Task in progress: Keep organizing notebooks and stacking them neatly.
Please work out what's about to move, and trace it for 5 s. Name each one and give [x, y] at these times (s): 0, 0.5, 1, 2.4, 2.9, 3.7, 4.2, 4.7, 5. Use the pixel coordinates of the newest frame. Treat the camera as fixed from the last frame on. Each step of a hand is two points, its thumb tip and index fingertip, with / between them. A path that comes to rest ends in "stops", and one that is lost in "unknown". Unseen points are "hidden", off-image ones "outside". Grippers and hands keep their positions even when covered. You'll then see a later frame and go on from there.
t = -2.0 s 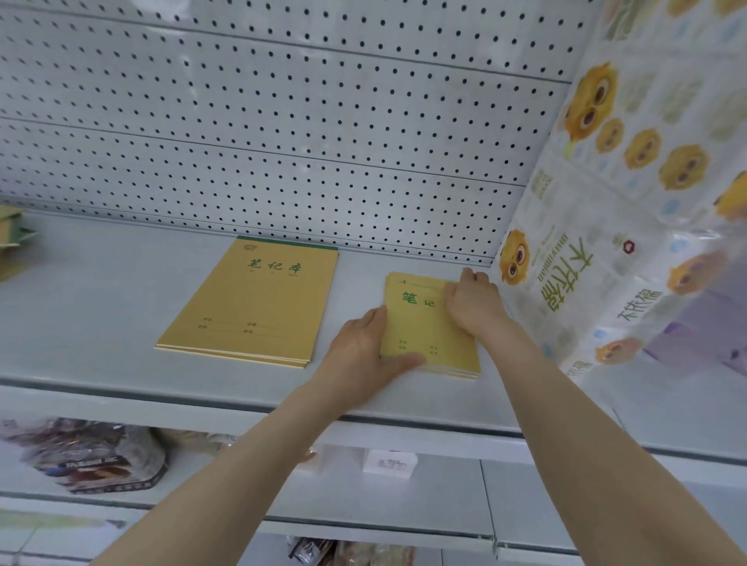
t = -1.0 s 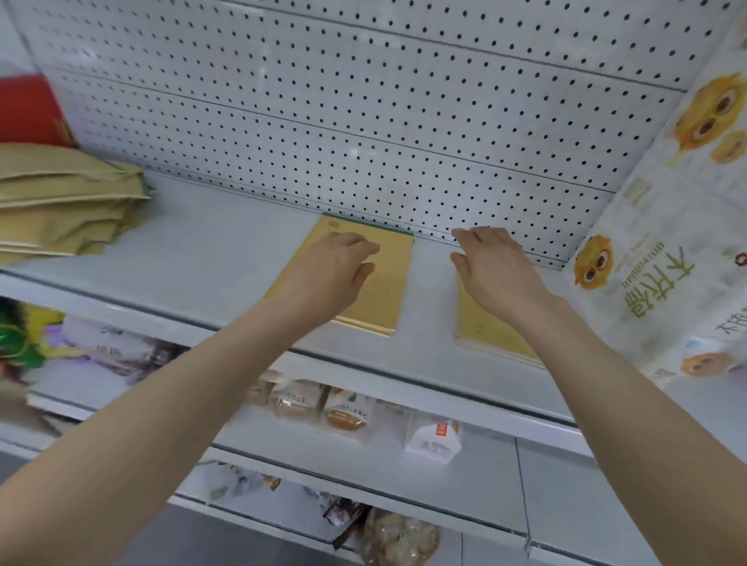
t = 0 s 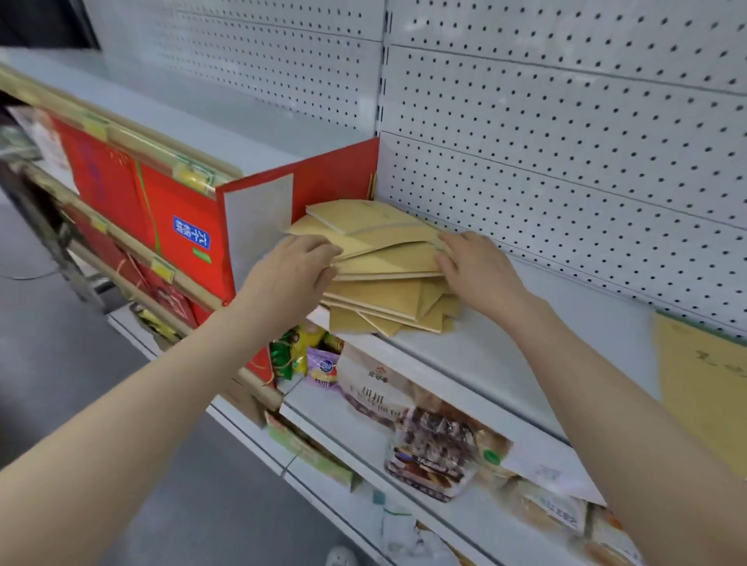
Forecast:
small yellow notebook: [360, 217] [384, 228] [405, 231] [391, 263] [319, 373] outside [725, 533] [651, 358] [626, 343]
large tan notebook with green binding: [364, 239] [378, 260] [404, 266] [399, 307] [346, 473] outside outside outside [746, 400]
left hand: [329, 269]/[334, 250] [364, 215]/[353, 212] [375, 222]/[360, 196] [353, 231]/[360, 201] [281, 318]/[292, 313] outside [678, 454]/[696, 451] [612, 315]/[613, 304] [588, 309]/[585, 297]
right hand: [442, 254]/[443, 237] [402, 229]/[438, 250] [428, 217]/[480, 211] [432, 268]/[466, 259] [396, 456]/[426, 445] outside outside outside outside

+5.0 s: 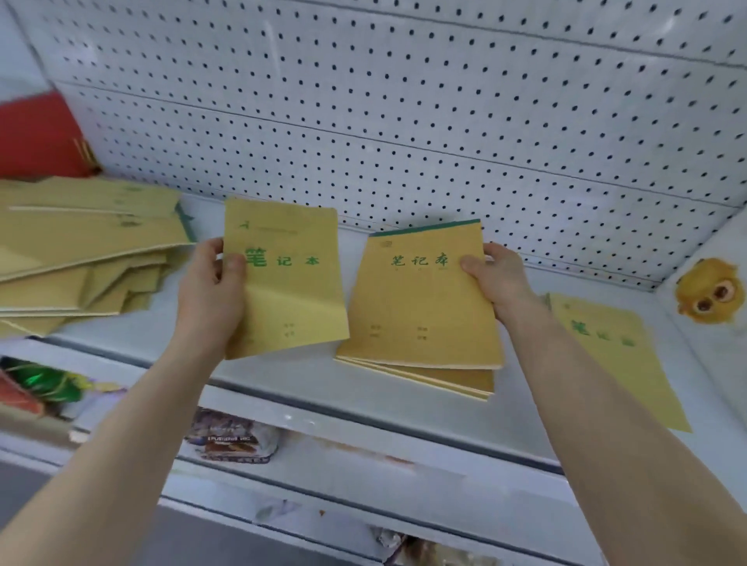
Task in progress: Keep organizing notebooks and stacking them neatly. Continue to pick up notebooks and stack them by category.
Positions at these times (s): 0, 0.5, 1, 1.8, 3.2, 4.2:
small yellow notebook: [284, 278] [342, 285] [517, 318] [614, 359] [607, 351] [607, 351]
large tan notebook with green binding: [423, 298] [425, 313] [411, 293] stops
large tan notebook with green binding: [82, 237] [82, 237] [82, 237] [82, 237] [82, 237] [62, 244]
left hand: [235, 252]/[240, 241] [292, 255]/[299, 246] [435, 278]/[453, 273] [607, 411]/[569, 353] [205, 394]/[206, 349] outside
right hand: [464, 260]/[467, 253] [471, 281]/[481, 248] [567, 301]/[569, 282] [638, 328]/[629, 305] [345, 341]/[342, 306] [110, 186]/[158, 189]

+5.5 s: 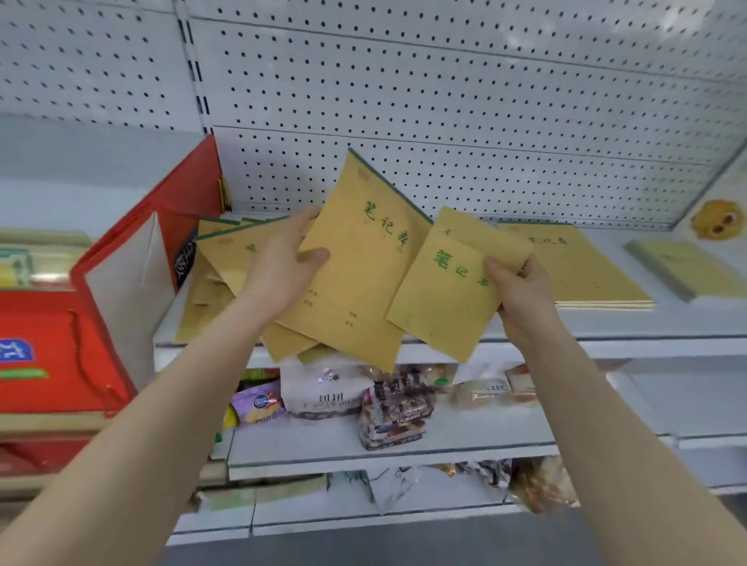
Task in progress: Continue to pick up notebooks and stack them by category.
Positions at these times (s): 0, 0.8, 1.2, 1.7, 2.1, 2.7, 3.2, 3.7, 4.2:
small yellow notebook: [459, 284] [610, 474] [730, 440] outside [741, 275] [678, 272] [685, 266] stops
large tan notebook with green binding: [356, 263] [508, 427] [630, 373] [681, 288] [649, 235] [637, 251] [599, 266] [595, 265] [592, 265]
left hand: [325, 248]/[325, 209] [439, 422]/[448, 379] [566, 375]/[564, 333] [630, 292]/[624, 259] [610, 236]/[600, 209] [605, 238]/[589, 214] [585, 262]/[546, 245] [615, 306]/[567, 271] [600, 304]/[556, 268]
right hand: [488, 259]/[496, 244] [655, 443]/[652, 421] outside outside outside [686, 243]/[694, 215] [609, 232]/[597, 222] [592, 241]/[587, 244] [598, 244]/[585, 241]

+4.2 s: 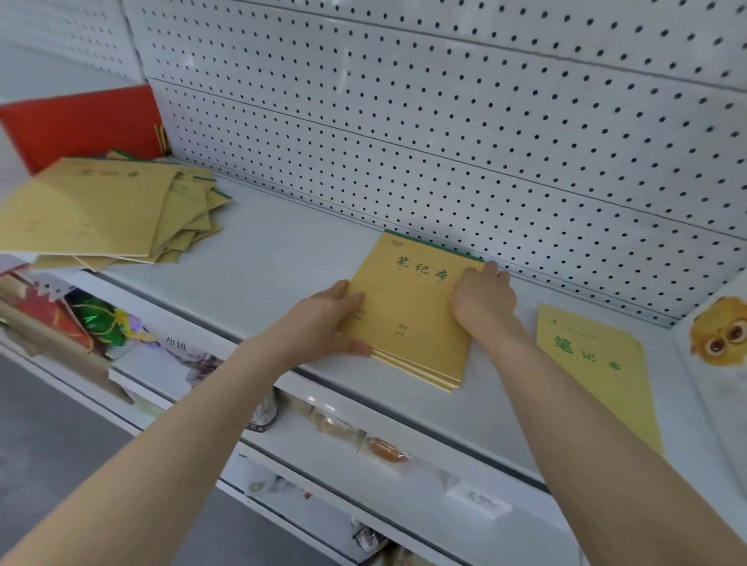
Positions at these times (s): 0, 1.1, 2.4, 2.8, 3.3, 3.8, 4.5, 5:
large tan notebook with green binding: [414, 306] [362, 282] stops
large tan notebook with green binding: [88, 207] [101, 208] [128, 219] [117, 232] [93, 220] [117, 255] [220, 307] [362, 285]
small yellow notebook: hidden hidden [40, 205] [73, 233] [30, 231] [19, 292] [179, 406] [405, 368]
left hand: [371, 350]/[363, 291] [23, 210]/[37, 196] [70, 176]/[68, 132] [54, 188]/[53, 141] [21, 170]/[37, 137] [46, 209]/[78, 170] [149, 270]/[160, 233] [304, 247]/[318, 213]
right hand: [474, 293]/[471, 286] [151, 196]/[171, 197] [134, 228]/[154, 226] [155, 248]/[193, 243] [139, 240]/[144, 247] [68, 333]/[78, 319] [249, 470]/[243, 451] [466, 432]/[465, 414]

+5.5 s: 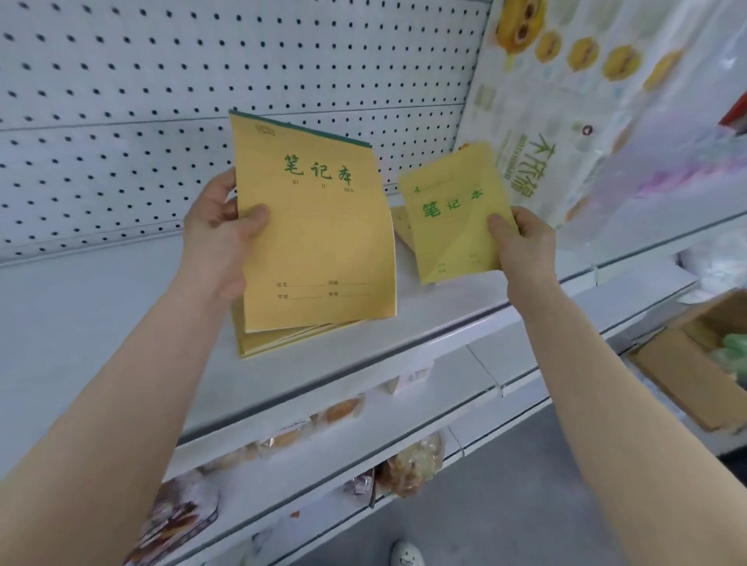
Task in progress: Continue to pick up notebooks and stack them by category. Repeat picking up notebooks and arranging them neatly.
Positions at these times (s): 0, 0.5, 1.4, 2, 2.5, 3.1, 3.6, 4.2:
large tan notebook with green binding: [315, 225] [352, 228] [300, 269] [296, 271] [298, 275] [303, 278] [292, 266] [292, 266]
small yellow notebook: [459, 214] [446, 230] [437, 225] stops
left hand: [266, 214]/[255, 174] [304, 217]/[288, 184] [267, 280]/[225, 267] [268, 290]/[224, 269] [313, 333]/[239, 282] [308, 335]/[245, 288] [197, 340]/[175, 325] outside
right hand: [494, 216]/[486, 214] [462, 225]/[470, 220] [337, 224]/[327, 210] [338, 231]/[326, 228] [282, 219]/[282, 204] [285, 218]/[289, 207] [244, 224]/[233, 213] outside

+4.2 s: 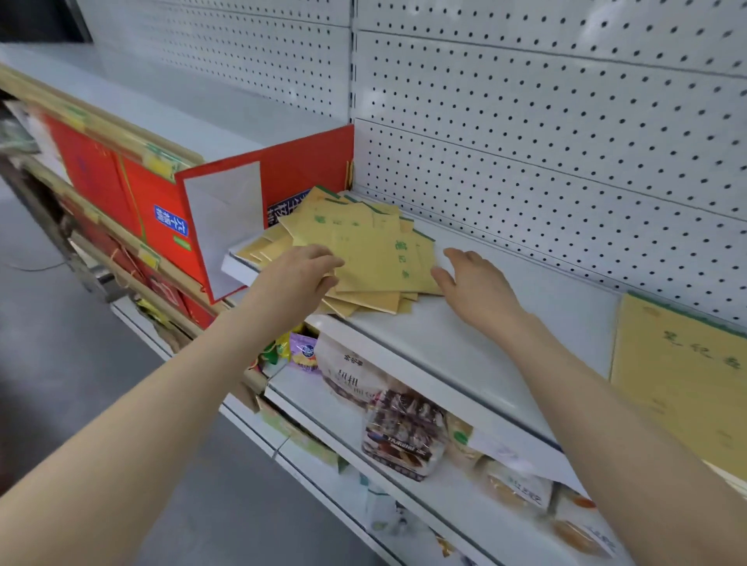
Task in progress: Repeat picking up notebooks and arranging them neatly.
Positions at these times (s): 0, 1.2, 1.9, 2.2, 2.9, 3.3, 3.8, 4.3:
small yellow notebook: [379, 258] [391, 256] [389, 349] [412, 494] outside outside outside outside
small yellow notebook: [327, 222] [336, 235] [341, 263] [352, 348] [594, 436] outside outside outside
left hand: [332, 278]/[339, 263] [326, 210]/[336, 171] [338, 224]/[344, 202] [355, 307]/[363, 284] [608, 379]/[622, 357] outside outside outside
right hand: [437, 267]/[448, 248] [419, 276]/[439, 264] [458, 361]/[471, 356] [496, 529]/[509, 522] outside outside outside outside

